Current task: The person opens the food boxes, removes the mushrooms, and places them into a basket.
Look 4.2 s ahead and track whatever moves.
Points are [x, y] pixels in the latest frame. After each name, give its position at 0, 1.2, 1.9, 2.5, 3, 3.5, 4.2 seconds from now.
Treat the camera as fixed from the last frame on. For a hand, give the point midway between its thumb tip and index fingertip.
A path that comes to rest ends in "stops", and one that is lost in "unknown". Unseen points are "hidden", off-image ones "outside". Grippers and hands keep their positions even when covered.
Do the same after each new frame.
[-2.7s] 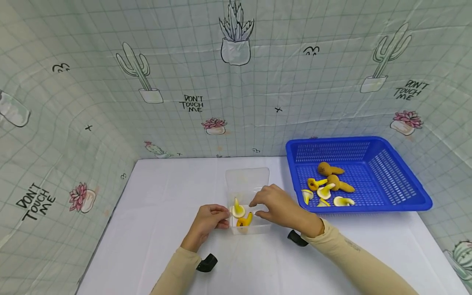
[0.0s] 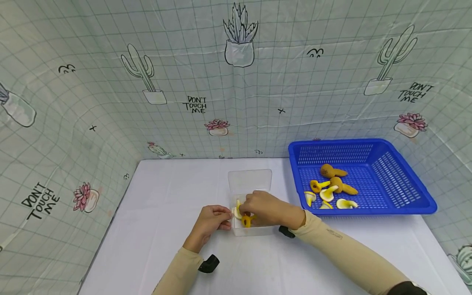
orange toy mushroom with a dark center: [247, 220] [282, 190] [313, 179] [323, 171] [310, 168] stops
right hand: [249, 218] [285, 188] [315, 179] [323, 170] [323, 169] [303, 180] [268, 196]

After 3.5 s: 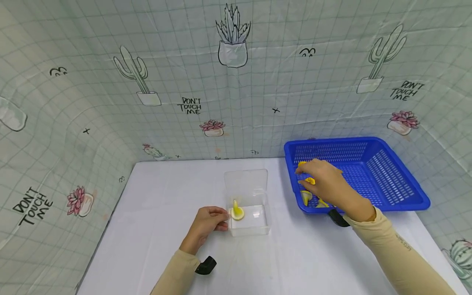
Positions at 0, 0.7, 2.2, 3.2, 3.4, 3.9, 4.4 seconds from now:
white and yellow toy mushroom: [237, 211] [237, 211] [236, 212] [236, 214] [238, 210] [252, 202] [271, 189]
right hand: [298, 179] [265, 196] [239, 209] [238, 212] [240, 209] [254, 197] [276, 184]

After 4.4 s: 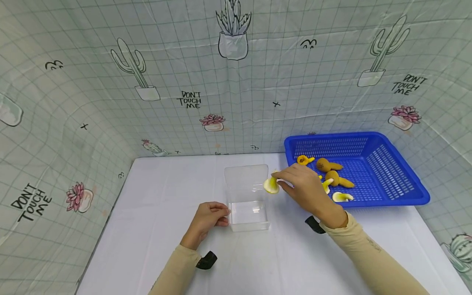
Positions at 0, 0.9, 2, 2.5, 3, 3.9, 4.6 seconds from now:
white and yellow toy mushroom: [271, 184] [310, 174] [305, 179] stops
right hand: [277, 180] [316, 171] [332, 169] [326, 173] [312, 180] [293, 189] [285, 199]

